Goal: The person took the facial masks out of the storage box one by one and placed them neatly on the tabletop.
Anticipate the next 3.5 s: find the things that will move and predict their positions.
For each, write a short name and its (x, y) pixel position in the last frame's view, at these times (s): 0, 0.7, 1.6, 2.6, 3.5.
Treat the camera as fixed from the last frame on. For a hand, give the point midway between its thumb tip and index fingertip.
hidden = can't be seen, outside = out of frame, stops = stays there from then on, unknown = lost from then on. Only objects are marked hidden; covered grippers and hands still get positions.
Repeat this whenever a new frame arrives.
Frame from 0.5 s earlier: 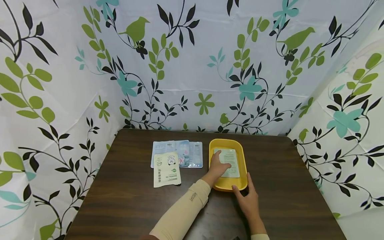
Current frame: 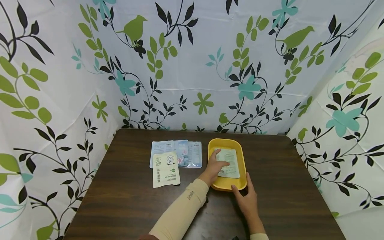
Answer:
pale green facial mask packet: (227, 163) (229, 161) (230, 151) (199, 139) (189, 169)
left hand: (222, 156) (223, 157) (223, 150) (190, 140) (182, 167)

